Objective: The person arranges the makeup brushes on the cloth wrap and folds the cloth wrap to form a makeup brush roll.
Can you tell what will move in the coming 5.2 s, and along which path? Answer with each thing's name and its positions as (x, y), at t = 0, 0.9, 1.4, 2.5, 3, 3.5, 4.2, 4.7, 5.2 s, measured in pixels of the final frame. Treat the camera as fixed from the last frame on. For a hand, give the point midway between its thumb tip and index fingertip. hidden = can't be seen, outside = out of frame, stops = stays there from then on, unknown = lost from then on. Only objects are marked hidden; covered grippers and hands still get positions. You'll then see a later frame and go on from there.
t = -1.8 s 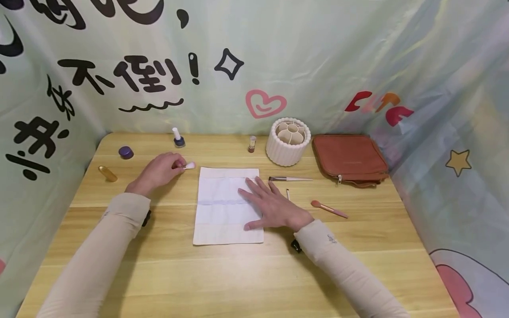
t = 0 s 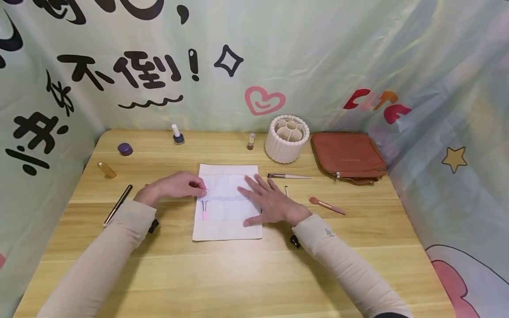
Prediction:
white makeup brush with gray tip: (134, 213) (134, 213) (134, 213) (163, 195) (210, 167) (215, 193) (217, 205) stops
left hand: (208, 193) (192, 181) (142, 190) (172, 176) (212, 147) (220, 170) (222, 188) (177, 181) (125, 195)

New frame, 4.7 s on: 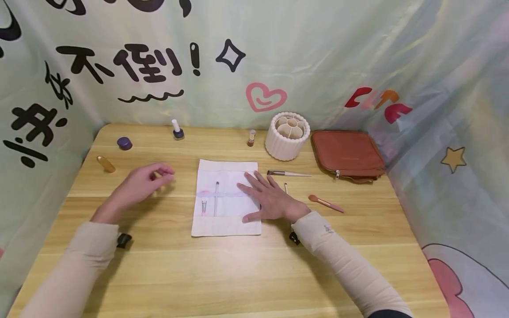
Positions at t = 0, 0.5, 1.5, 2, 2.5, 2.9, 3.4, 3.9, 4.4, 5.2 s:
black makeup brush: (116, 201) (117, 200) (168, 178) (205, 165) (222, 165) (231, 179) (230, 202) (224, 202) stops
left hand: (177, 176) (124, 190) (167, 178) (205, 161) (224, 152) (236, 167) (236, 188) (229, 185) (207, 189) (211, 198)

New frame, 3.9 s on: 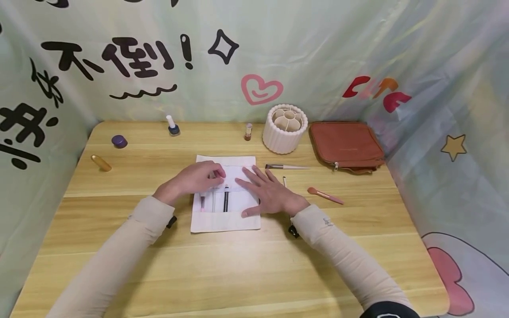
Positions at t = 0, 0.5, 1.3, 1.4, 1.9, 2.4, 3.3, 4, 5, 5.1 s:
thin white makeup brush: (285, 183) (285, 183) (285, 183) (285, 183) (285, 183) (281, 198) (280, 185) (235, 165) (228, 190) (228, 191)
left hand: (226, 181) (204, 185) (209, 194) (209, 195) unknown

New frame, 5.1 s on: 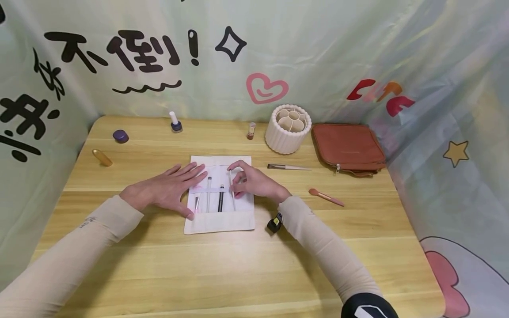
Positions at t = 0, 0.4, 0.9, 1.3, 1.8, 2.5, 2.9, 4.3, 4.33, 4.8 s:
thin white makeup brush: (232, 190) (234, 176) (234, 174) (234, 192) stops
cream makeup brush with dark bristles: (289, 167) (289, 167) (289, 167) (289, 167) (289, 167) (287, 166) (288, 168) (242, 173) (242, 177) (241, 195)
right hand: (232, 180) (238, 160) (238, 158) (235, 181) (236, 180) (285, 169) (286, 169) (244, 157) (243, 159) (239, 183)

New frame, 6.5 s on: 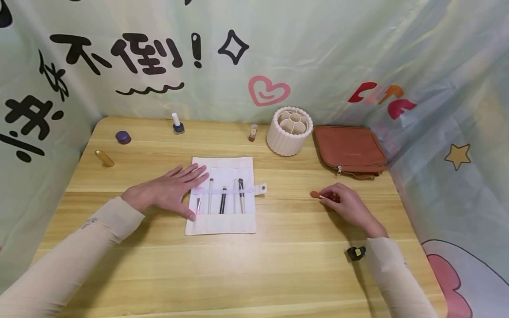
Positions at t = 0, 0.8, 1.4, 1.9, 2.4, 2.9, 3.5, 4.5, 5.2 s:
white cloth brush wrap: (222, 195) (222, 195) (222, 195) (222, 195) (222, 195) (222, 195) (222, 195) (223, 209) (223, 204)
rose makeup brush with orange bristles: (328, 200) (269, 178) (248, 175) (248, 190) (248, 197) (248, 198) (238, 171) stops
right hand: (325, 198) (270, 167) (252, 165) (248, 177) (247, 183) (249, 184) (248, 193) (260, 184) (257, 204)

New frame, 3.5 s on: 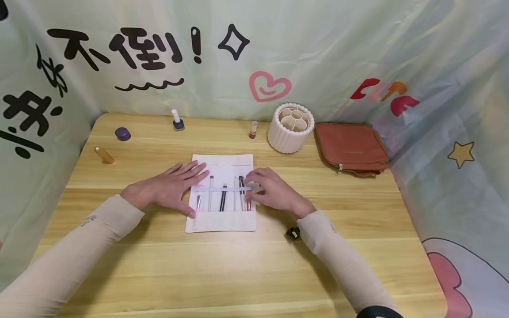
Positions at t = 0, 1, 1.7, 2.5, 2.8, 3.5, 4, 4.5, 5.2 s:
white cloth brush wrap: (222, 193) (224, 207) (223, 202) (226, 195) (226, 195) (227, 191) (227, 185) stops
right hand: (249, 191) (261, 182) (257, 202) (258, 204) (259, 208) (266, 209) (264, 189) stops

